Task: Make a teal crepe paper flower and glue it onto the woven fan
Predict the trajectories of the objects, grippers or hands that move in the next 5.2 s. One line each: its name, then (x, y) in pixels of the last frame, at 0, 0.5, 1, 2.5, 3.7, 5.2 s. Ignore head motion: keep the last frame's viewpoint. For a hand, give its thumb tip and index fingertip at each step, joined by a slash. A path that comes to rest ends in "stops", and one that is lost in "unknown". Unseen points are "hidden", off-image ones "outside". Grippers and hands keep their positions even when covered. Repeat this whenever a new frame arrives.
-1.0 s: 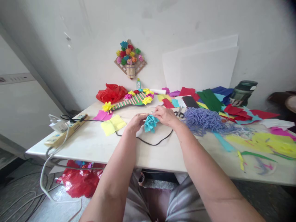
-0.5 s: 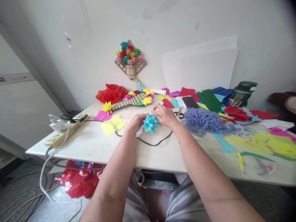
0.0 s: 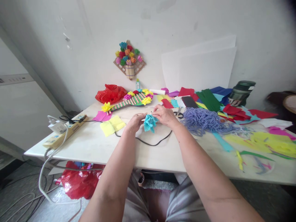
teal crepe paper flower: (150, 123) (150, 123) (150, 122) (151, 121) (150, 120) (149, 116)

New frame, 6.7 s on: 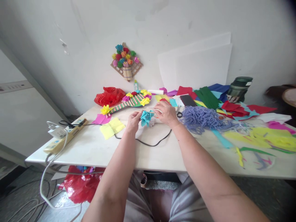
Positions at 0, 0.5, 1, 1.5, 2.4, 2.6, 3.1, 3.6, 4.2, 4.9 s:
teal crepe paper flower: (147, 118) (141, 116) (141, 116) (140, 116) (140, 116) (140, 115) (140, 116) (140, 115) (131, 113) (139, 114)
thin wooden stick: (152, 110) (149, 109) (150, 109) (150, 109) (148, 110) hidden hidden hidden (136, 104) (149, 106)
white hot glue gun: (155, 120) (155, 120) (156, 118) (156, 115) (156, 108) (155, 109) (154, 110) (155, 108) (174, 97) (158, 115)
left hand: (143, 110)/(143, 114) (137, 108)/(137, 113) (137, 108)/(137, 112) (136, 108)/(137, 112) (135, 108)/(137, 112) (136, 108)/(137, 113) (136, 108)/(138, 113) (135, 107)/(136, 112) (124, 107)/(127, 112) (133, 106)/(135, 110)
right hand: (154, 110)/(153, 110) (157, 120)/(154, 117) (160, 121)/(160, 117) unknown

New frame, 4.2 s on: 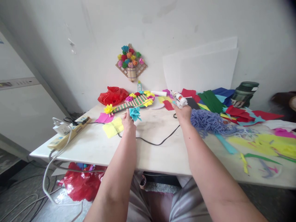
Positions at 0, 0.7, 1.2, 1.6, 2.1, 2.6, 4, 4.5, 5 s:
teal crepe paper flower: (135, 113) (142, 115) (144, 116) (147, 118) (148, 119) (149, 119) (146, 117) (145, 116) (145, 115)
thin wooden stick: (140, 105) (153, 107) (155, 110) (155, 110) (153, 111) stops
white hot glue gun: (179, 99) (161, 117) (157, 120) stops
left hand: (128, 107)/(130, 112) (137, 107)/(138, 111) (140, 108)/(141, 112) (144, 110)/(145, 114) (146, 111)/(148, 112) (152, 120)/(149, 114) (147, 116)/(145, 113) (145, 115)/(143, 112) (145, 115)/(143, 111)
right hand: (172, 103)/(174, 104) (163, 121)/(162, 117) (173, 107)/(167, 104) (161, 109)/(159, 106) (156, 117)/(150, 114) (156, 116)/(150, 114) (157, 115)/(156, 115) (159, 114)/(158, 116) (160, 114)/(159, 115)

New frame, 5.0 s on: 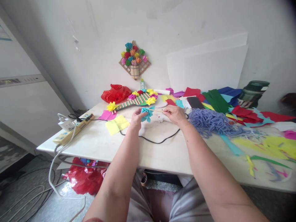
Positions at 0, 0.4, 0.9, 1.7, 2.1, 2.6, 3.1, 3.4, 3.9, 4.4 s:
teal crepe paper flower: (148, 113) (148, 114) (148, 114) (156, 116) (159, 119) (157, 121) (157, 122) (156, 122) (158, 123) (156, 122)
left hand: (148, 113)/(145, 109) (148, 113)/(146, 108) (148, 113)/(146, 108) (155, 116)/(149, 112) (155, 115)/(152, 113) (155, 115)/(152, 117) (152, 115)/(152, 117) (152, 116)/(152, 117) (155, 116)/(153, 119) (154, 114)/(152, 117)
right hand: (163, 112)/(162, 113) (165, 112)/(163, 112) (167, 111)/(165, 112) (160, 110)/(162, 115) (161, 111)/(165, 115) (158, 113)/(162, 117) (157, 113)/(162, 117) (157, 113)/(161, 117) (156, 115)/(162, 118) (157, 112)/(157, 115)

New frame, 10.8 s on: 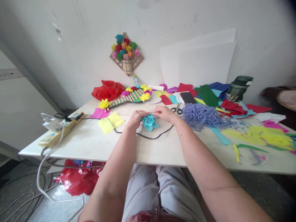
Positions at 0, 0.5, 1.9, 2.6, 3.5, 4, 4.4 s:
teal crepe paper flower: (149, 122) (151, 121) (152, 117) stops

